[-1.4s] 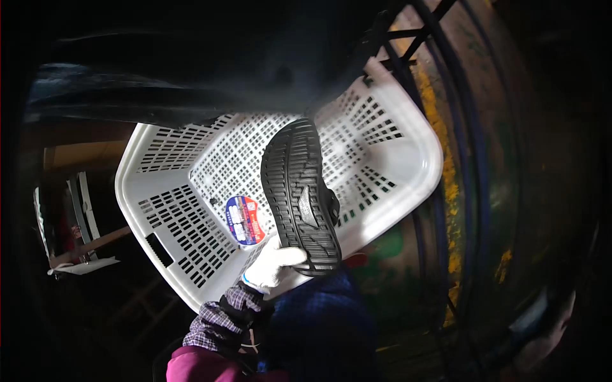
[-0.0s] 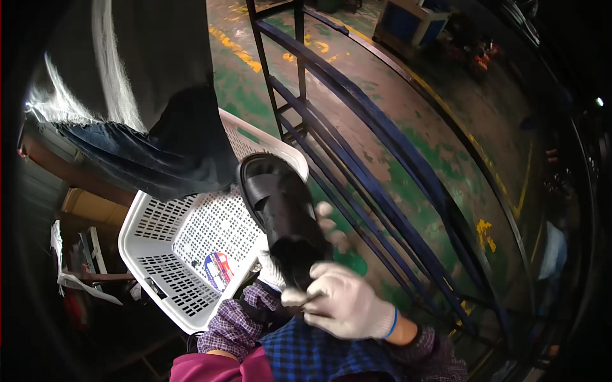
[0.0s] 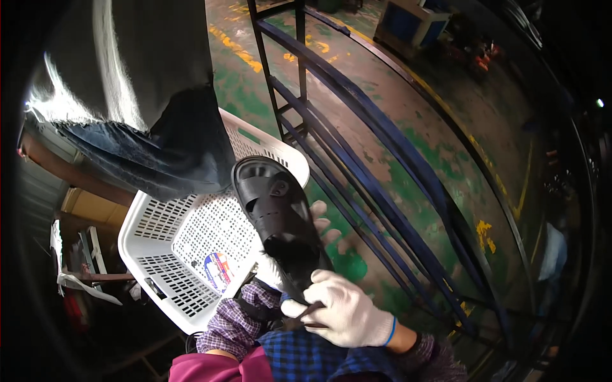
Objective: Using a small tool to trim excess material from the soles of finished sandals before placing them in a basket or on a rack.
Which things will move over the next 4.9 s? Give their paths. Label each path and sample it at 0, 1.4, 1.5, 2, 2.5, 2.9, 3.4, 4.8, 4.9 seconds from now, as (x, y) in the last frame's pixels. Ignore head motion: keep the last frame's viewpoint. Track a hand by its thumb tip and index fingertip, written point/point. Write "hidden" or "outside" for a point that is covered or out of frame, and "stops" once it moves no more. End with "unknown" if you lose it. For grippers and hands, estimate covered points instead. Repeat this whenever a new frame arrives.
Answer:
black sandal: (282, 225) (410, 286) (390, 271) (333, 201) (333, 149) stops
black sandal: hidden hidden hidden (199, 208) (199, 208) (199, 208) (202, 210) (334, 255) (342, 260)
red-handled cutting pliers: (306, 311) hidden hidden (351, 218) (338, 197) (419, 215) (428, 206) (378, 202) (375, 204)
left hand: (274, 231)/(304, 203) (317, 311)/(316, 307) (313, 308)/(312, 303) (236, 273)/(235, 262) (233, 214)/(233, 203) (312, 161)/(319, 144) (184, 211)/(174, 214) (305, 309)/(315, 284) (273, 251)/(276, 232)
right hand: (307, 324)/(295, 310) (409, 300)/(413, 293) (392, 288)/(396, 281) (341, 216)/(347, 210) (327, 200)/(332, 193) (411, 211)/(417, 204) (416, 205)/(418, 195) (372, 209)/(365, 207) (374, 211)/(363, 209)

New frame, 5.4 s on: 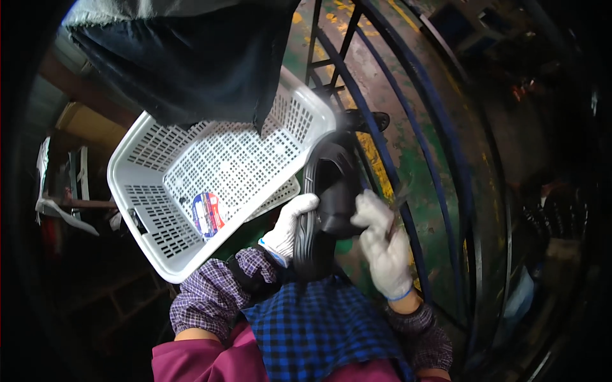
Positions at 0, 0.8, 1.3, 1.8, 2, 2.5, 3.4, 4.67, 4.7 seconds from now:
black sandal: (327, 205) (388, 223) (347, 211) (357, 228) (349, 209) (351, 99) (347, 92) stops
black sandal: hidden hidden hidden hidden hidden (243, 117) (244, 119) (253, 151) (258, 152)
red-handled cutting pliers: (394, 212) hidden hidden hidden (372, 215) (378, 175) (384, 119) (301, 193) (302, 199)
left hand: (313, 199)/(327, 204) (356, 277)/(354, 192) (326, 262)/(337, 192) (294, 210)/(294, 177) (252, 213)/(246, 190) (233, 201)/(224, 183) (244, 137)/(233, 127) (236, 204)/(233, 171) (240, 210)/(237, 176)
right hand: (366, 229)/(363, 199) (348, 233)/(357, 213) (347, 232)/(353, 214) (354, 239)/(355, 232) (352, 221)/(359, 218) (350, 111)/(356, 112) (377, 114)/(380, 111) (268, 212)/(293, 184) (265, 215)/(293, 184)

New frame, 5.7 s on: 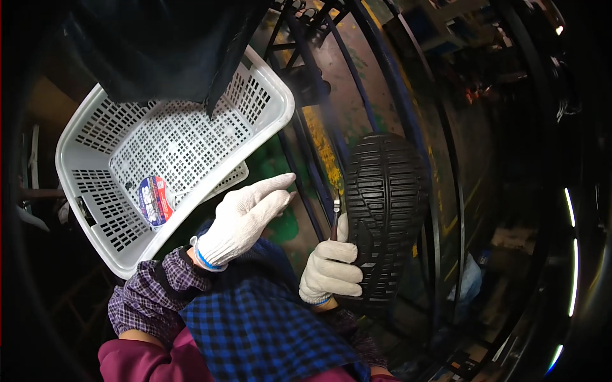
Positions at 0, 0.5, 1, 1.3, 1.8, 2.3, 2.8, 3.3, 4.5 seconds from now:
black sandal: (381, 220) (289, 202) (296, 183) (296, 180) (311, 167) (311, 171) (315, 175) (311, 181) (302, 175)
red-handled cutting pliers: (336, 218) (333, 220) (300, 185) (295, 179) (274, 212) (321, 160) (318, 160) (314, 165) hidden
left hand: (281, 196)/(285, 181) (279, 178)/(288, 168) (288, 180)/(288, 162) (287, 179)/(287, 165) (294, 177)/(295, 162) (304, 161)/(305, 134) (305, 170)/(308, 157) (304, 174)/(305, 165) (257, 177)/(254, 156)
right hand: (351, 226)/(362, 243) (314, 256)/(322, 215) (321, 215)/(316, 181) (321, 225)/(315, 180) (287, 224)/(297, 212) (338, 192)/(340, 164) (335, 172)/(348, 153) (331, 181)/(345, 161) (297, 201)/(302, 190)

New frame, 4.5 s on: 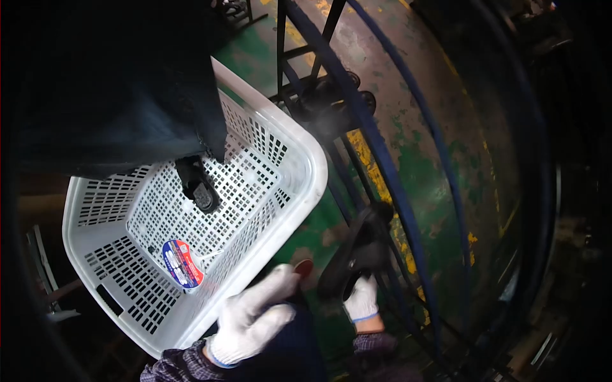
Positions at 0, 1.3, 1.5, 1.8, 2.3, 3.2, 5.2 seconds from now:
black sandal: (358, 252) (369, 157) stops
black sandal: (197, 183) (220, 287) (309, 321) outside outside outside (344, 300)
red-handled cutting pliers: hidden (306, 281) (346, 313) (429, 363) outside outside (372, 308)
left hand: (291, 315)/(282, 272) (222, 330)/(188, 289) outside/(219, 314) outside/(316, 328) outside outside (266, 330)/(241, 284)
right hand: (353, 277)/(358, 258) (258, 326)/(279, 269) (331, 349)/(333, 304) outside/(399, 333) outside outside (347, 322)/(342, 310)

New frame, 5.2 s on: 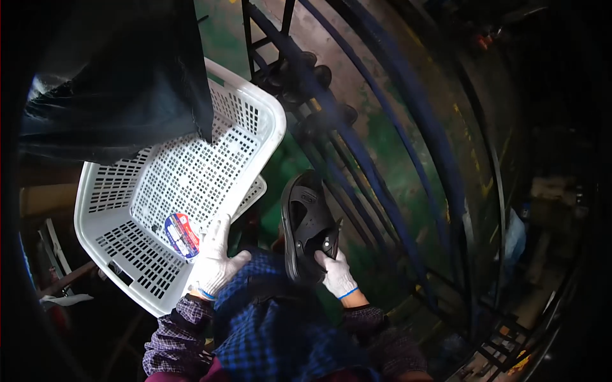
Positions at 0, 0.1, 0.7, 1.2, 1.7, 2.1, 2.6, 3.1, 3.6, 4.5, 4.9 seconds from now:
black sandal: (308, 227) (305, 226) (293, 219) (294, 117) hidden hidden hidden hidden hidden hidden hidden
black sandal: hidden hidden hidden hidden hidden (188, 164) (198, 198) (195, 209) (179, 242) (191, 289) (191, 280)
red-handled cutting pliers: (337, 239) (334, 236) (312, 227) (310, 227) (309, 227) (317, 231) (330, 236) (327, 228) (232, 213) (268, 303) (238, 263)
left hand: (247, 256)/(225, 215) (240, 255)/(220, 218) (222, 245)/(205, 218) (219, 199)/(213, 179) (206, 185)/(199, 163) (190, 149)/(186, 142) (202, 213)/(202, 217) (196, 221)/(194, 220) (159, 252)/(172, 239) (161, 313)/(204, 273) (155, 284)/(208, 251)
right hand: (316, 252)/(312, 243) (314, 251)/(313, 244) (298, 232)/(299, 227) (298, 129)/(301, 125) (298, 236)/(300, 228) (318, 248)/(324, 248) (313, 240)/(321, 231) (313, 235)/(317, 219) (213, 254)/(209, 211) (260, 333)/(221, 301) (271, 280)/(256, 259)

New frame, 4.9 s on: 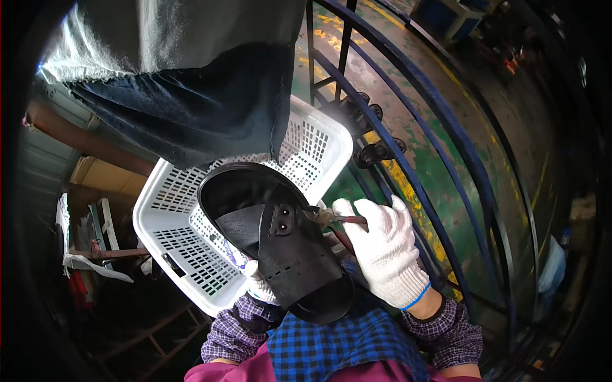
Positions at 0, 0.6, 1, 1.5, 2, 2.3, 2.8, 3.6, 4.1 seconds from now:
black sandal: (280, 243) (281, 238) (289, 232) (288, 227) (318, 220) (314, 220) (314, 222) (307, 220) (290, 220)
red-handled cutting pliers: (332, 219) (329, 218) (322, 241) (399, 219) (399, 192) (368, 203) (352, 204) (341, 227) (393, 198)
left hand: (248, 239)/(298, 223) (260, 226)/(313, 217) (274, 213)/(327, 210) (296, 214)/(329, 210) (291, 241)/(342, 203) (330, 253)/(334, 203) (331, 248)/(312, 182) (322, 260)/(319, 192) (302, 204)/(328, 204)
right hand: (354, 237)/(348, 211) (353, 226)/(354, 209) (336, 247)/(353, 241) (360, 249)/(351, 216) (387, 220)/(389, 192) (380, 233)/(381, 209) (361, 232)/(362, 210) (337, 248)/(339, 238) (365, 231)/(359, 205)

